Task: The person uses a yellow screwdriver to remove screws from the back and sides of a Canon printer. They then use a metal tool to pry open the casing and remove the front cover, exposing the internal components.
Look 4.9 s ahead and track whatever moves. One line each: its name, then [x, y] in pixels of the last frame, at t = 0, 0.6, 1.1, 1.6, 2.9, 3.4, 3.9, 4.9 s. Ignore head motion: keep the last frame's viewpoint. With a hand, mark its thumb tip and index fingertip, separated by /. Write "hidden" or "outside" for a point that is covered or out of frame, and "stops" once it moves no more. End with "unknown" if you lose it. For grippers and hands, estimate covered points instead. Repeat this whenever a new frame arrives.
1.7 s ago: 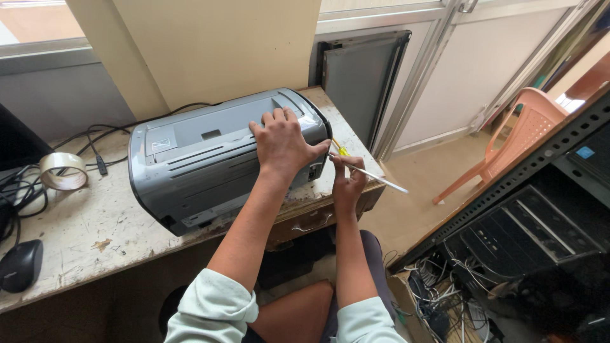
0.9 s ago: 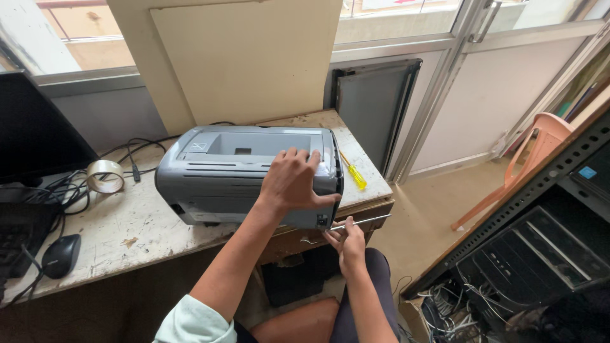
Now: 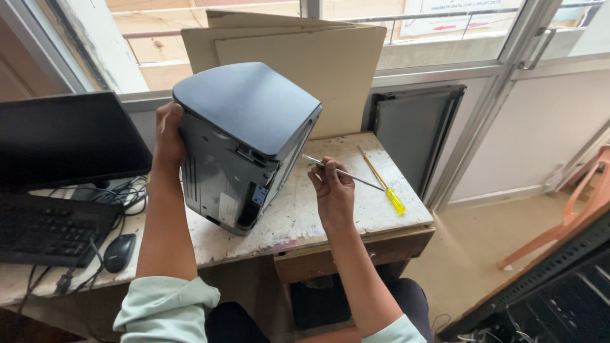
grey Canon printer: [243, 152] [218, 153] [222, 152] [219, 151] [214, 161] [211, 160] [214, 160] [216, 160]
thin metal pry tool: [343, 172] [290, 162] [297, 163] [297, 156] [294, 167] [266, 141] [280, 140] [277, 85]
dark grey printer side cover: [248, 105] [218, 101] [220, 104] [218, 103] [201, 105] [198, 103] [203, 107] [204, 102]
left hand: [177, 105]/[193, 115] [148, 113]/[171, 122] [157, 118]/[171, 133] [156, 120]/[168, 138] [135, 129]/[163, 134] [133, 128]/[163, 131] [137, 131]/[166, 137] [140, 130]/[167, 142]
right hand: [334, 165]/[325, 162] [292, 155]/[286, 151] [294, 150]/[290, 150] [293, 144]/[291, 149] [303, 157]/[292, 151] [263, 139]/[261, 138] [265, 128]/[265, 128] [269, 78]/[273, 95]

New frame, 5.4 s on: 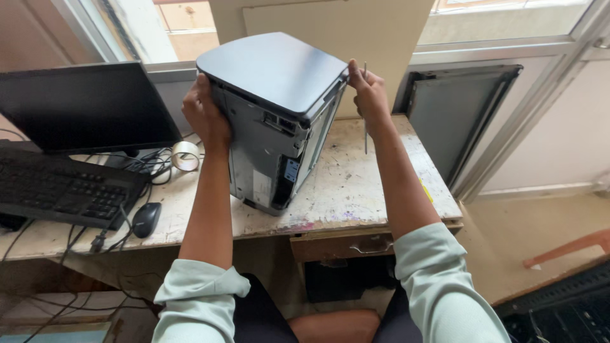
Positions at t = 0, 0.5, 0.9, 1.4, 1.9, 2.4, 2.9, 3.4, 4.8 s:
grey Canon printer: [272, 126] [317, 147] [310, 168] [307, 151] [308, 161] stops
thin metal pry tool: [365, 110] [374, 260] [359, 264] hidden hidden hidden hidden hidden hidden
dark grey printer side cover: [273, 71] [333, 198] [314, 225] [308, 217] [308, 233] [312, 241] [309, 234] stops
left hand: [199, 74]/[219, 90] [269, 164]/[299, 128] [244, 214]/[279, 157] [248, 235]/[239, 191] [272, 268]/[249, 222] [280, 281]/[255, 236] [276, 261]/[253, 223] [275, 257]/[258, 224] [272, 254]/[259, 227]
right hand: [354, 62]/[344, 83] [414, 214]/[389, 201] [386, 225]/[370, 213] [367, 215]/[379, 192] [357, 217]/[373, 196] [373, 202]/[377, 200] [375, 200]/[376, 202] [376, 197]/[376, 191] [357, 235]/[363, 202]

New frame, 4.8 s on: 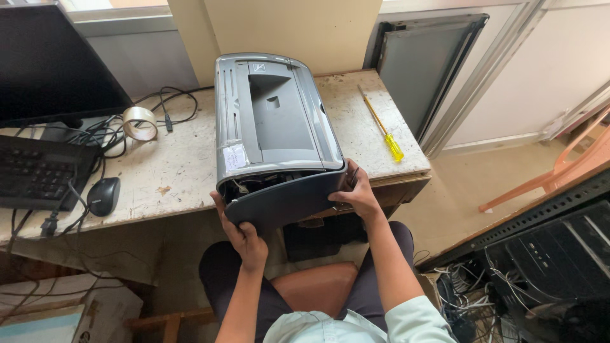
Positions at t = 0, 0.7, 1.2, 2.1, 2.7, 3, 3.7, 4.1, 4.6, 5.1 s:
thin metal pry tool: hidden [397, 142] [386, 142] [372, 128] [371, 134] [370, 172] [326, 250] [269, 271] [192, 300] [279, 248]
dark grey printer side cover: [284, 200] [279, 196] [279, 199] [290, 203] [290, 202] [311, 210] [259, 261] [141, 318] outside outside
left hand: [246, 224]/[229, 198] [239, 221]/[219, 198] [239, 221]/[217, 205] [258, 233]/[231, 212] [255, 228]/[234, 207] [272, 235]/[256, 219] [219, 282]/[190, 271] outside outside outside
right hand: [329, 197]/[332, 165] [360, 142]/[361, 141] [353, 145]/[356, 144] [346, 159]/[346, 153] [347, 163]/[344, 157] [361, 171]/[359, 171] [321, 226]/[314, 236] [192, 292]/[189, 284] [188, 313]/[184, 302] [271, 255]/[272, 253]

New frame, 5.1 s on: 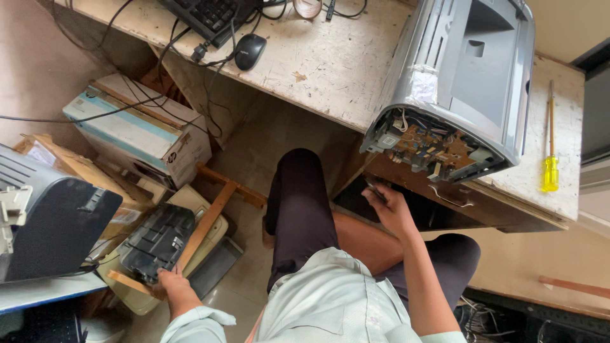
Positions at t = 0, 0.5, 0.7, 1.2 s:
dark grey printer side cover: [158, 242] [162, 234] [162, 234] [190, 218]
wooden frame piece: [205, 227] [205, 227] [207, 223] [199, 240]
left hand: [154, 263]/[161, 272] [153, 256]/[159, 274] [166, 253]/[167, 275] [199, 247]/[186, 250]

